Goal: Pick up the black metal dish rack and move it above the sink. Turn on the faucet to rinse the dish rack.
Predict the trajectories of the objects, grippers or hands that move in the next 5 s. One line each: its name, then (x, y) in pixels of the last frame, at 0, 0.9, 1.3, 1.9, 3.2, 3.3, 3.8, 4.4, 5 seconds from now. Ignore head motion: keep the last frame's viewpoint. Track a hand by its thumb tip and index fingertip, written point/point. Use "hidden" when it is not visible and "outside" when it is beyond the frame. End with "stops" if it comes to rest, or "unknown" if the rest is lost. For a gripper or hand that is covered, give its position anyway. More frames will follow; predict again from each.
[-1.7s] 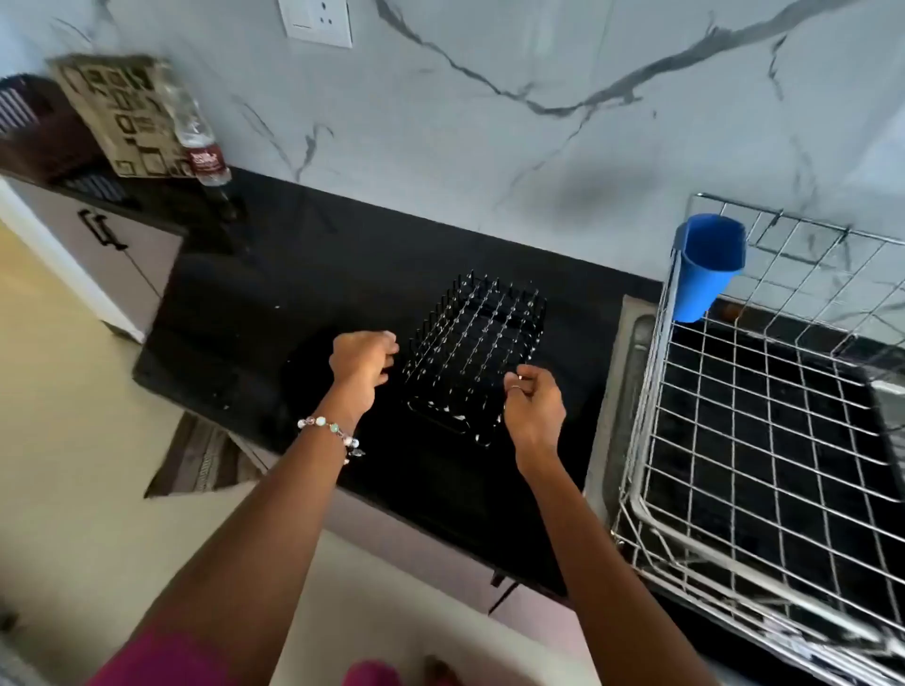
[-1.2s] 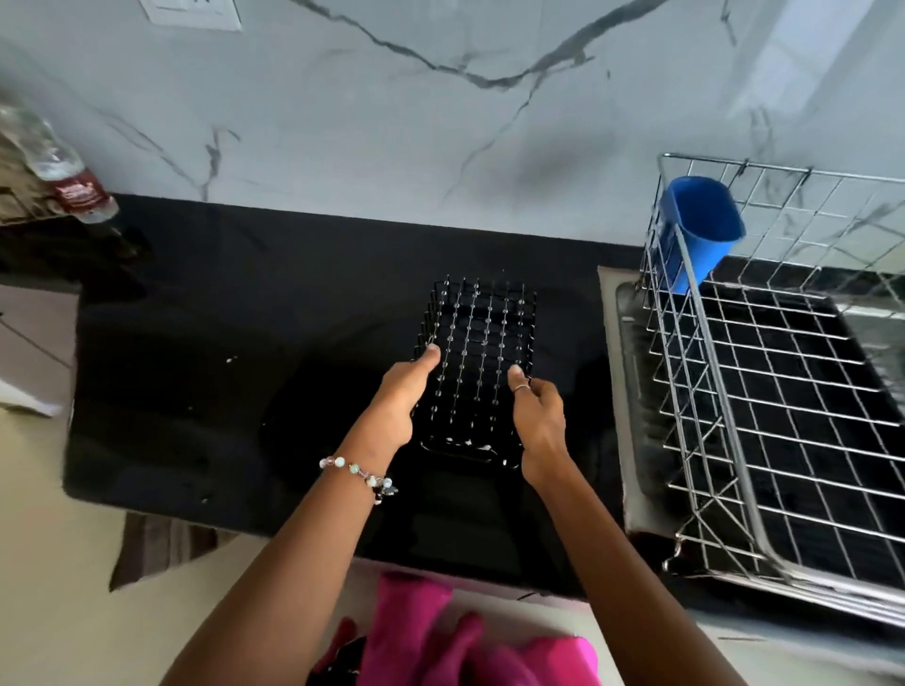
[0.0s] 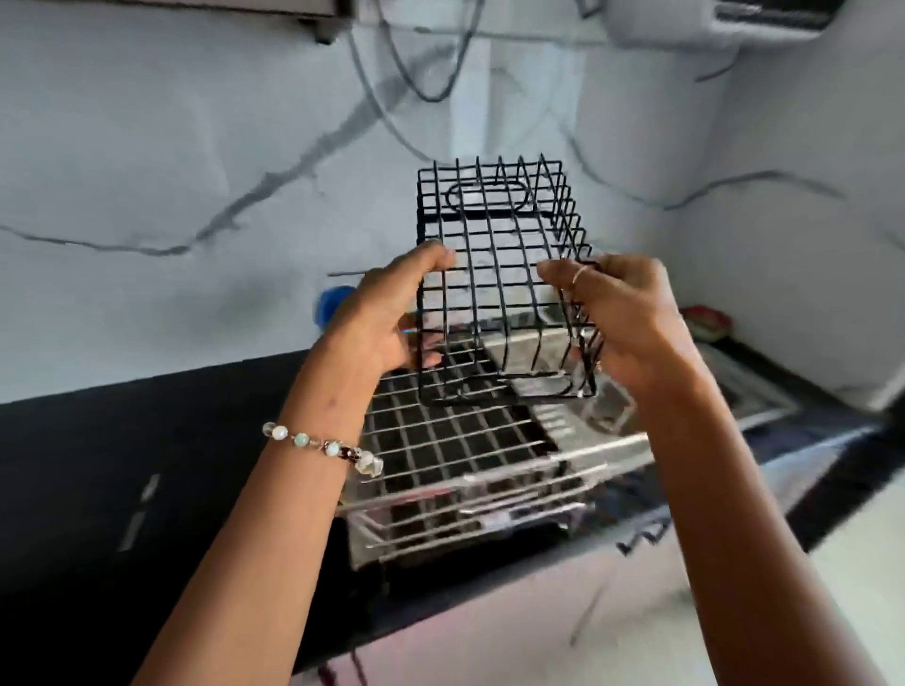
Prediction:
black wire dish rack basket: (502, 280) (785, 363) (683, 356) (628, 357) (635, 368) (634, 367) (632, 364) (626, 362) (622, 364)
left hand: (461, 267)/(450, 278) (776, 342)/(747, 364) (674, 341)/(663, 358) (625, 353)/(608, 368) (646, 371)/(600, 343) (645, 372)/(602, 338) (642, 370)/(602, 333) (638, 366)/(590, 334) (629, 363)/(584, 347)
right hand: (532, 259)/(559, 279) (817, 341)/(824, 361) (704, 335)/(717, 346) (607, 305)/(591, 298) (630, 292)/(618, 297) (631, 295)/(620, 300) (623, 298)/(617, 303) (618, 293)/(610, 299) (618, 295)/(609, 301)

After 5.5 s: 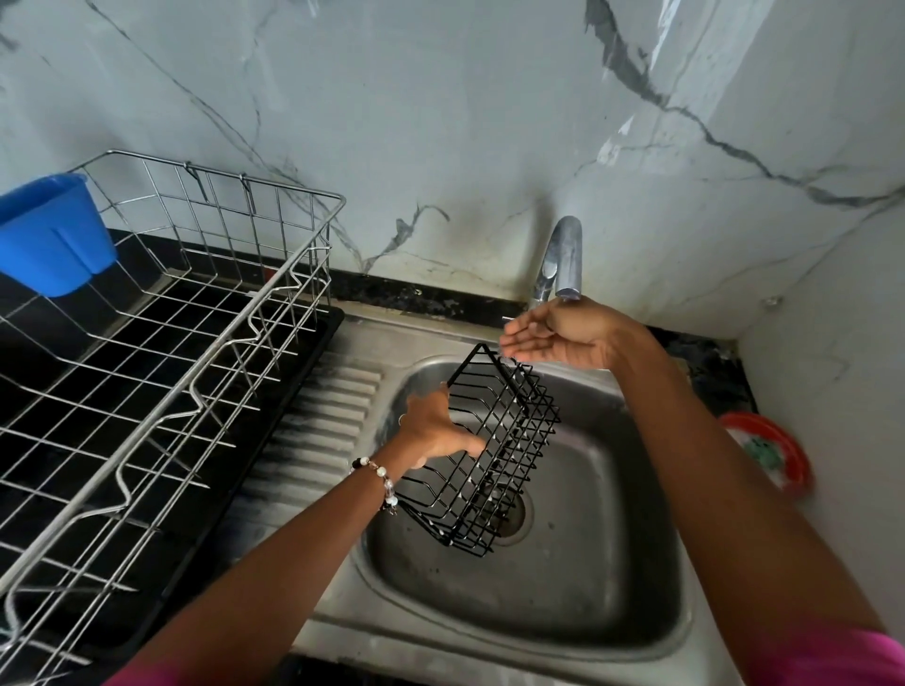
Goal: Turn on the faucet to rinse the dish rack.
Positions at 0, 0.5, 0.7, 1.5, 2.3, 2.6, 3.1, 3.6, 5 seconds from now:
black wire dish rack basket: (481, 448) (481, 452) (482, 448) (504, 454) (499, 445) (507, 457) (515, 461) (505, 469) (491, 401)
left hand: (478, 451)/(444, 399) (479, 455)/(446, 410) (483, 453)/(450, 410) (524, 443)/(476, 381) (507, 372)/(518, 390) (522, 379)/(529, 397) (535, 365)/(529, 396) (518, 370)/(508, 397) (495, 360)/(505, 335)
right hand: (524, 332)/(510, 337) (528, 335)/(511, 341) (526, 336)/(510, 339) (501, 390)/(507, 357) (546, 396)/(544, 386) (552, 321)/(529, 314) (563, 346)/(538, 347) (548, 335)/(524, 336) (552, 334)/(531, 343)

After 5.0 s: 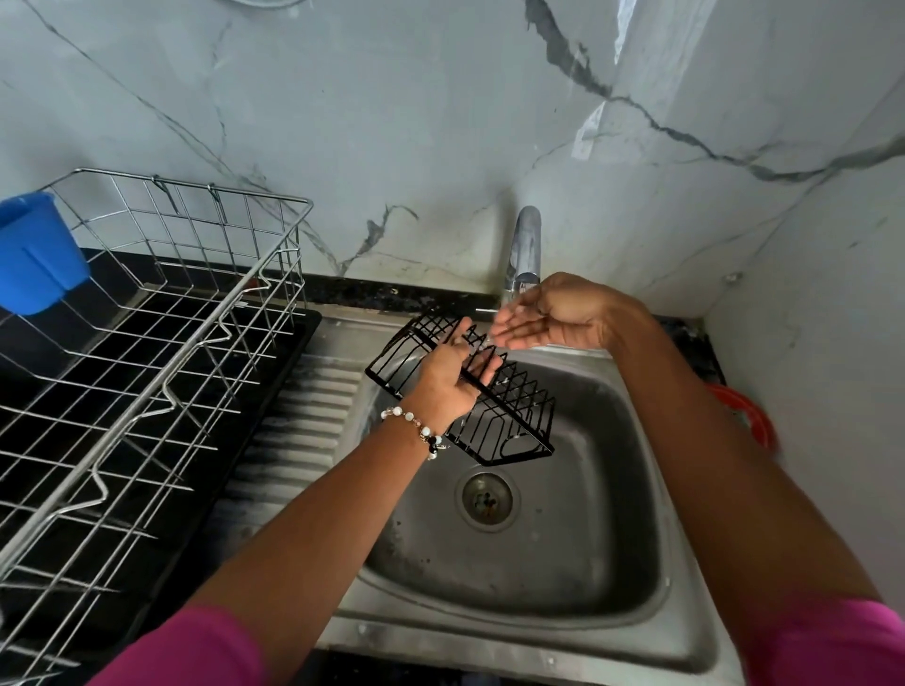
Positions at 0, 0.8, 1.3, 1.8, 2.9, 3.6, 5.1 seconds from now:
black wire dish rack basket: (467, 389) (448, 373) (445, 356) (443, 355) (480, 427) (471, 432) (492, 407)
left hand: (467, 350)/(476, 325) (448, 340)/(457, 312) (433, 330)/(441, 299) (426, 329)/(433, 299) (457, 380)/(490, 367) (464, 403)/(495, 399) (480, 327)/(486, 348)
right hand: (518, 319)/(499, 329) (529, 331)/(511, 341) (528, 326)/(509, 336) (529, 327)/(509, 335) (521, 315)/(500, 316) (527, 318)/(510, 323) (521, 306)/(504, 309)

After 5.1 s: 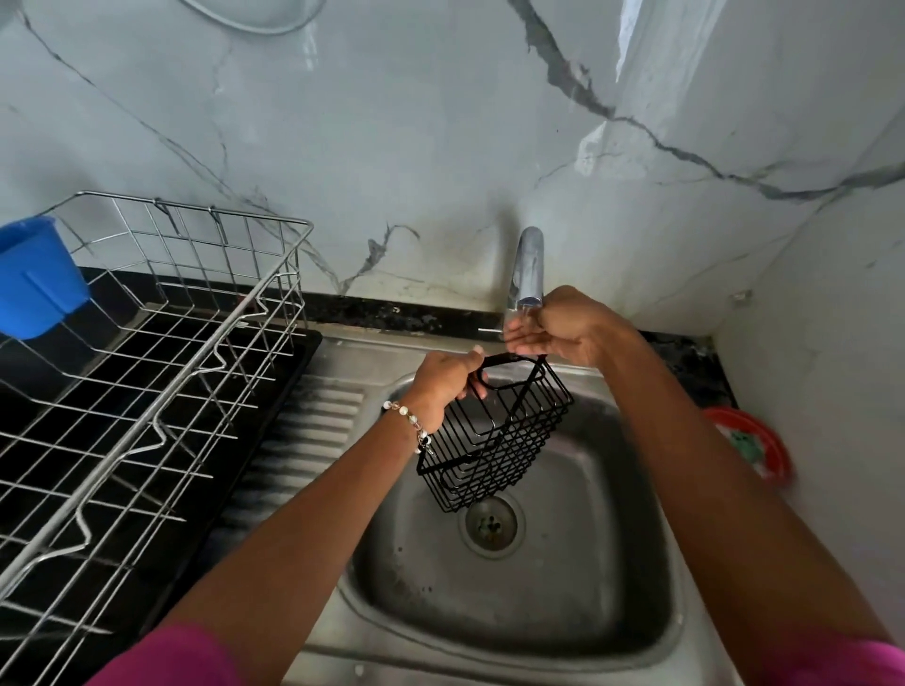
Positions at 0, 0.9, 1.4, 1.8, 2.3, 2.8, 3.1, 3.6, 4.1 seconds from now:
black wire dish rack basket: (493, 431) (498, 432) (477, 424) (464, 426) (460, 424) (464, 434) (462, 435) (461, 435) (486, 426)
left hand: (481, 349)/(487, 371) (490, 369)/(502, 375) (448, 359)/(459, 363) (428, 359)/(441, 367) (418, 363)/(432, 368) (427, 370)/(431, 378) (427, 372)/(429, 381) (415, 367)/(414, 375) (483, 348)/(476, 360)
right hand: (522, 328)/(505, 331) (531, 347)/(499, 341) (528, 336)/(511, 339) (511, 349)/(483, 348) (513, 347)/(485, 347) (523, 327)/(501, 328) (520, 326)/(500, 329) (483, 356)/(494, 364) (491, 332)/(481, 347)

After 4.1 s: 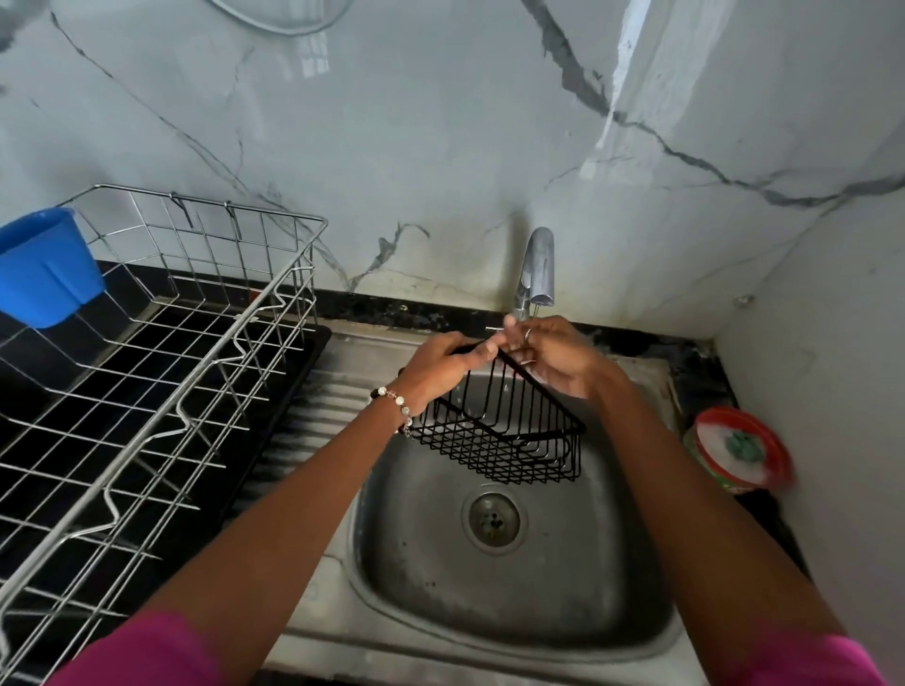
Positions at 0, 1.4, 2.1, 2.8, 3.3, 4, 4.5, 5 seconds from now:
black wire dish rack basket: (498, 421) (485, 408) (482, 411) (469, 412) (473, 409) (481, 426) (488, 430) (480, 425)
left hand: (496, 344)/(489, 357) (462, 336)/(440, 356) (458, 339)/(440, 352) (435, 342)/(421, 359) (421, 350)/(417, 370) (480, 388)/(484, 403) (469, 393)/(478, 403) (458, 392)/(469, 401)
right hand: (504, 329)/(494, 344) (533, 338)/(516, 351) (530, 336)/(511, 342) (536, 345)/(521, 352) (504, 365)/(507, 372) (487, 369)/(485, 366) (539, 328)/(522, 333) (539, 332)/(521, 336)

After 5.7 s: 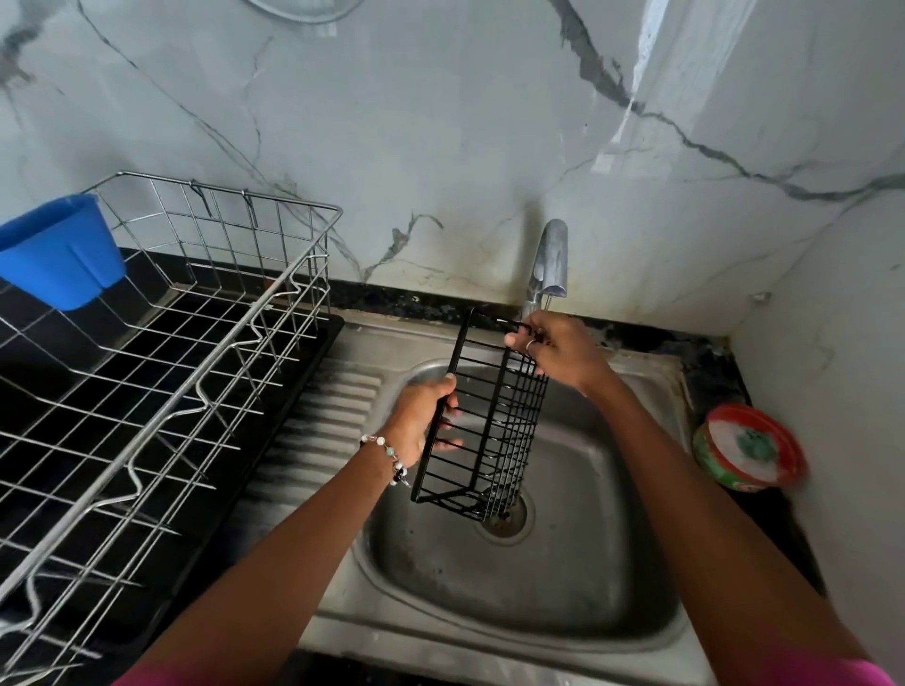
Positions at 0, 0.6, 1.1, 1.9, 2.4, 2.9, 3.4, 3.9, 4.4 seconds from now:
black wire dish rack basket: (485, 417) (496, 406) (501, 432) (505, 419) (517, 423) (489, 418) (486, 415) (480, 413) (488, 409)
left hand: (451, 379)/(459, 400) (484, 334)/(489, 345) (499, 343)/(502, 359) (509, 348)/(515, 355) (507, 356)/(508, 360) (464, 343)/(468, 345) (463, 340)/(469, 346) (455, 339)/(461, 344) (422, 351)/(420, 350)
right hand: (504, 339)/(520, 344) (546, 329)/(540, 334) (542, 329)/(523, 326) (554, 325)/(530, 325) (570, 332)/(550, 334) (552, 339)/(523, 330) (549, 327)/(531, 332) (550, 338)/(523, 334) (520, 357)/(525, 335)

